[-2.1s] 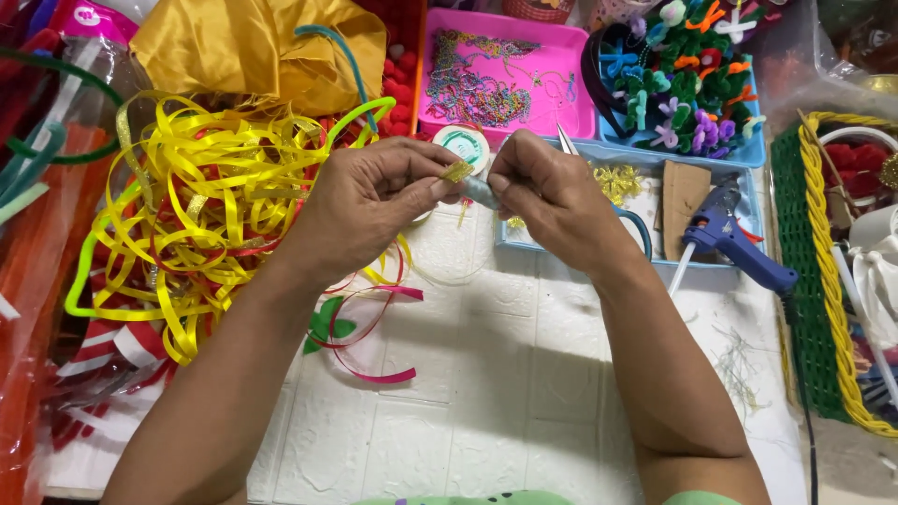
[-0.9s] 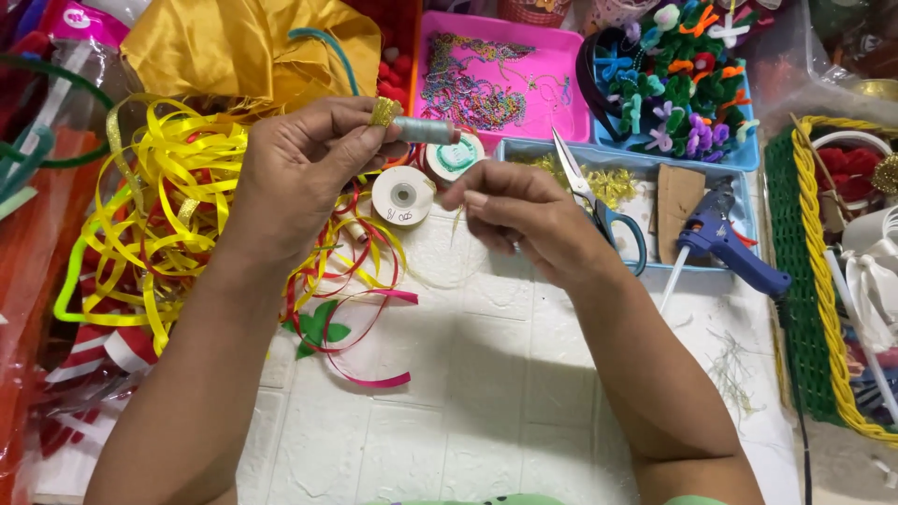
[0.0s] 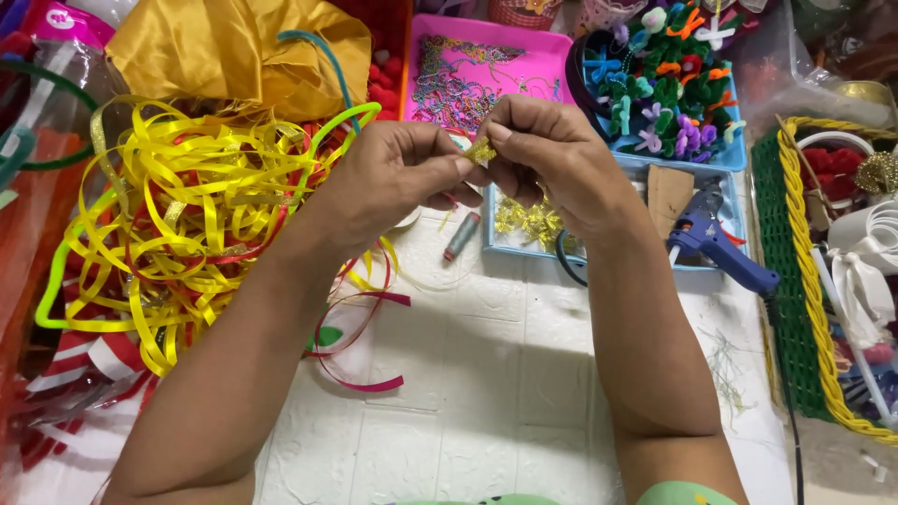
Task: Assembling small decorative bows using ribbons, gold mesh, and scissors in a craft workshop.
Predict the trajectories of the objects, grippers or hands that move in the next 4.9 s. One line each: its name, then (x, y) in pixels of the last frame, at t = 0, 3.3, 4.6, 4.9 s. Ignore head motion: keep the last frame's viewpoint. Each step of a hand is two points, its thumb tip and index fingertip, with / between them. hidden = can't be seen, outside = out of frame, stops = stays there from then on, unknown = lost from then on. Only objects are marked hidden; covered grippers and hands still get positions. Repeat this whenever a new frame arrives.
small gold mesh ribbon bow: (481, 151) (427, 91) (419, 95) (417, 98)
left hand: (477, 167)/(479, 171) (417, 116)/(427, 123) (410, 118)/(425, 132) (408, 119)/(418, 137)
right hand: (492, 137)/(481, 151) (741, 221)/(694, 170) (452, 149)/(450, 165) (453, 137)/(442, 145)

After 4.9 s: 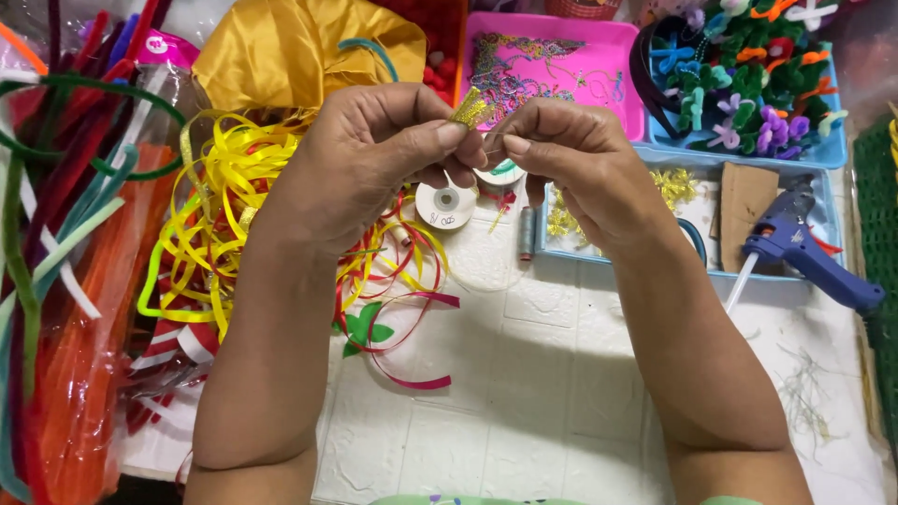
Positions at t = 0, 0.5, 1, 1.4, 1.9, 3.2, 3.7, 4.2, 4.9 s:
small gold mesh ribbon bow: (470, 109) (440, 94) (392, 39) (349, 17) (308, 10) (366, 42) (341, 27) (331, 24) (356, 39)
left hand: (460, 131)/(470, 147) (433, 120)/(445, 138) (391, 69)/(404, 81) (349, 44)/(359, 55) (315, 30)/(322, 45) (364, 72)/(377, 76) (343, 55)/(356, 74) (332, 51)/(335, 72) (355, 59)/(350, 72)
right hand: (505, 144)/(494, 152) (518, 125)/(514, 140) (470, 161)/(473, 175) (477, 171)/(477, 188) (503, 171)/(504, 189) (459, 167)/(454, 189) (469, 162)/(453, 184) (464, 178)/(457, 200) (498, 162)/(505, 186)

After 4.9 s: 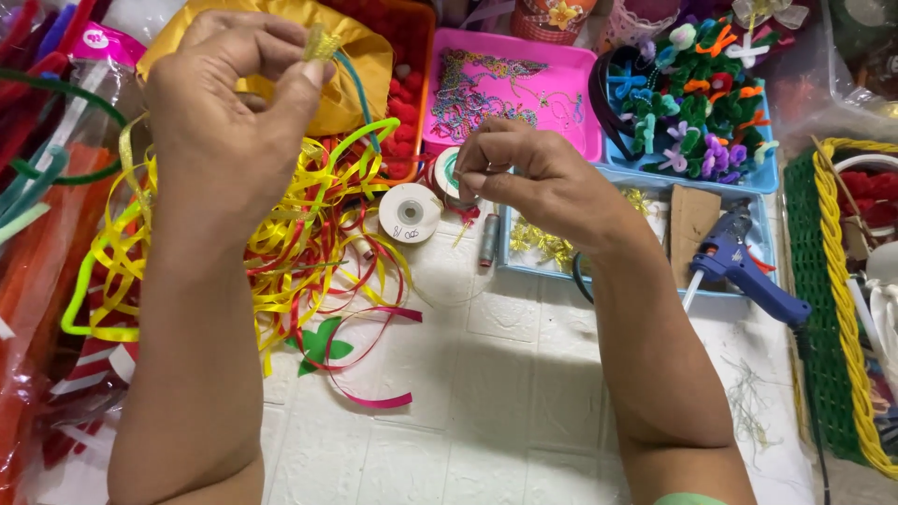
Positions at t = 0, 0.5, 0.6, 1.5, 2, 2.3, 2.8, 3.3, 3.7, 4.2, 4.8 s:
small gold mesh ribbon bow: (321, 46) (464, 206) (461, 200) (445, 178) (474, 236) (463, 210) (425, 159) (427, 118) (435, 100) (438, 116) (433, 127)
left hand: (319, 67)/(314, 79) (447, 215)/(439, 227) (449, 210)/(446, 220) (433, 188)/(439, 197) (457, 245)/(454, 249) (455, 222)/(457, 233) (418, 172)/(426, 184) (417, 146)/(438, 147) (434, 128)/(449, 125) (435, 142)/(447, 132) (432, 152)/(447, 149)
right hand: (465, 177)/(472, 201) (463, 208)/(474, 216) (458, 207)/(479, 218) (462, 191)/(475, 202) (482, 195)/(488, 199) (524, 181)/(522, 202) (579, 176)/(578, 183) (547, 169)/(549, 178) (579, 177)/(580, 188) (601, 259)/(641, 247) (634, 262)/(652, 259)

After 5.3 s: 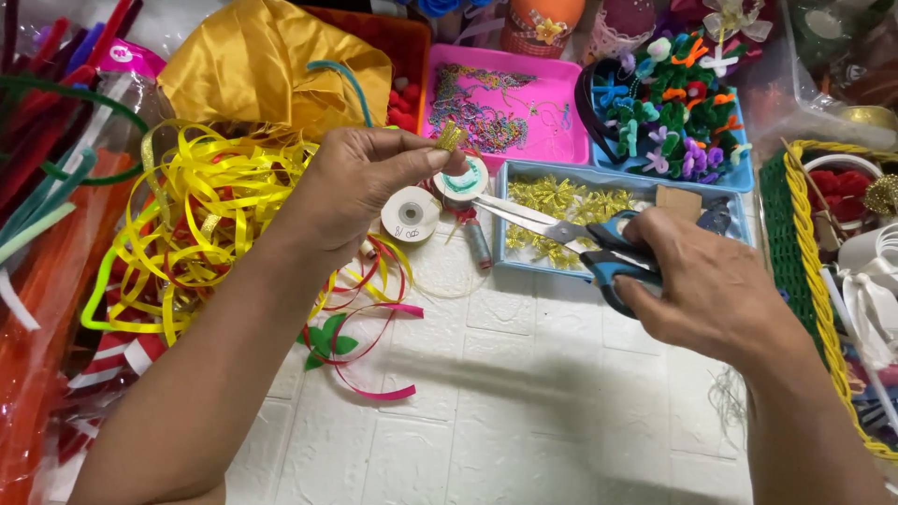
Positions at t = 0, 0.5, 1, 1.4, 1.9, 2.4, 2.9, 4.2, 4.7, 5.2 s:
small gold mesh ribbon bow: (449, 137) (464, 158) (473, 164) (477, 164) (482, 173) (465, 153) (479, 160) (450, 165) (475, 172) (474, 178)
scissors with blue and black handles: (575, 237) (544, 221) (556, 222) (554, 235) (560, 241) (635, 208) (626, 227) stops
left hand: (448, 160)/(457, 156) (459, 180)/(469, 176) (466, 184)/(471, 179) (469, 185)/(475, 180) (475, 193)/(484, 183) (460, 175)/(472, 176) (471, 183)/(481, 178) (445, 181)/(458, 185) (469, 186)/(484, 179) (467, 190)/(478, 195)
right hand: (620, 280)/(637, 251) (588, 261)/(595, 223) (596, 260)/(603, 225) (604, 270)/(609, 236) (609, 276)/(619, 254) (647, 249)/(681, 248) (623, 256)/(666, 272) (513, 158)/(511, 183) (520, 183)/(523, 203) (513, 192)/(532, 199)

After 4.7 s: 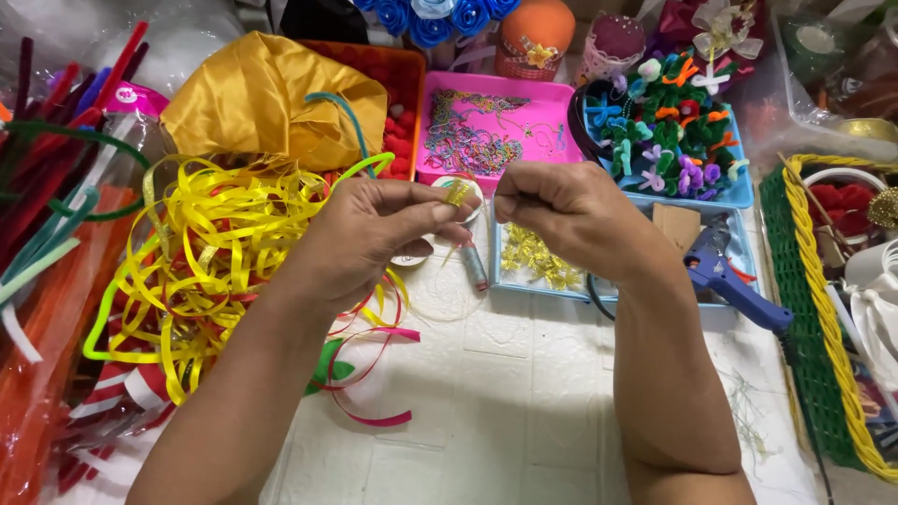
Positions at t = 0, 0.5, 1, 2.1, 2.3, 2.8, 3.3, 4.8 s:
small gold mesh ribbon bow: (459, 195) (459, 201) (487, 247) (439, 180) (451, 187) hidden hidden hidden
left hand: (453, 209)/(469, 202) (453, 212)/(465, 217) (474, 253)/(486, 262) (429, 189)/(441, 190) (436, 200)/(448, 200) (459, 218)/(463, 232) (457, 242)/(463, 261) (445, 253)/(442, 263)
right hand: (504, 205)/(507, 225) (498, 214)/(517, 220) (494, 228)/(518, 241) (455, 221)/(462, 236) (471, 219)/(479, 231) (458, 195)/(463, 182) (444, 214)/(450, 214) (462, 232)/(453, 229)

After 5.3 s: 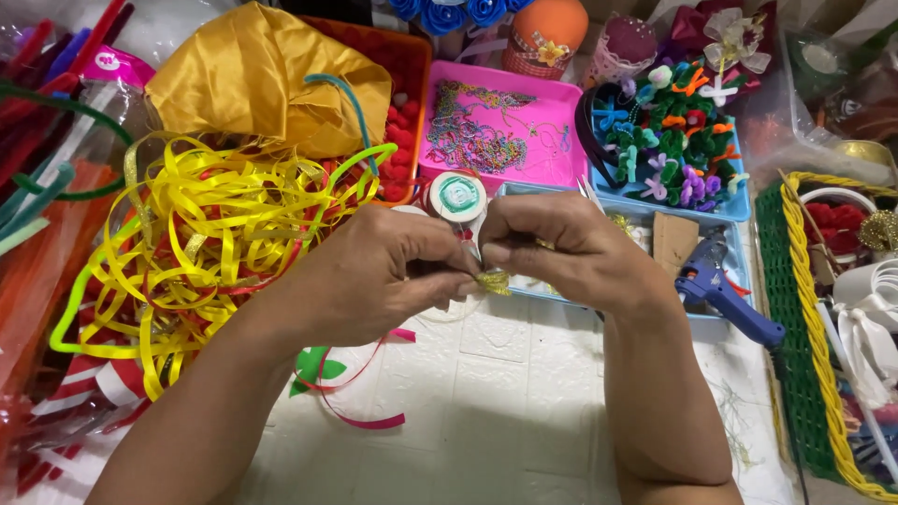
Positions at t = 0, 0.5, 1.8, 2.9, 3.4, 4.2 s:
small gold mesh ribbon bow: (492, 282) (471, 203) (455, 169) hidden hidden (457, 167)
left hand: (476, 291)/(466, 298) (461, 214)/(461, 220) (444, 181)/(451, 172) (466, 198)/(467, 189) (454, 206)/(459, 184) (446, 171)/(444, 163)
right hand: (488, 250)/(500, 269) (466, 204)/(480, 224) (466, 203)/(462, 187) (473, 190)/(468, 203) (470, 190)/(463, 203) (470, 192)/(466, 153)

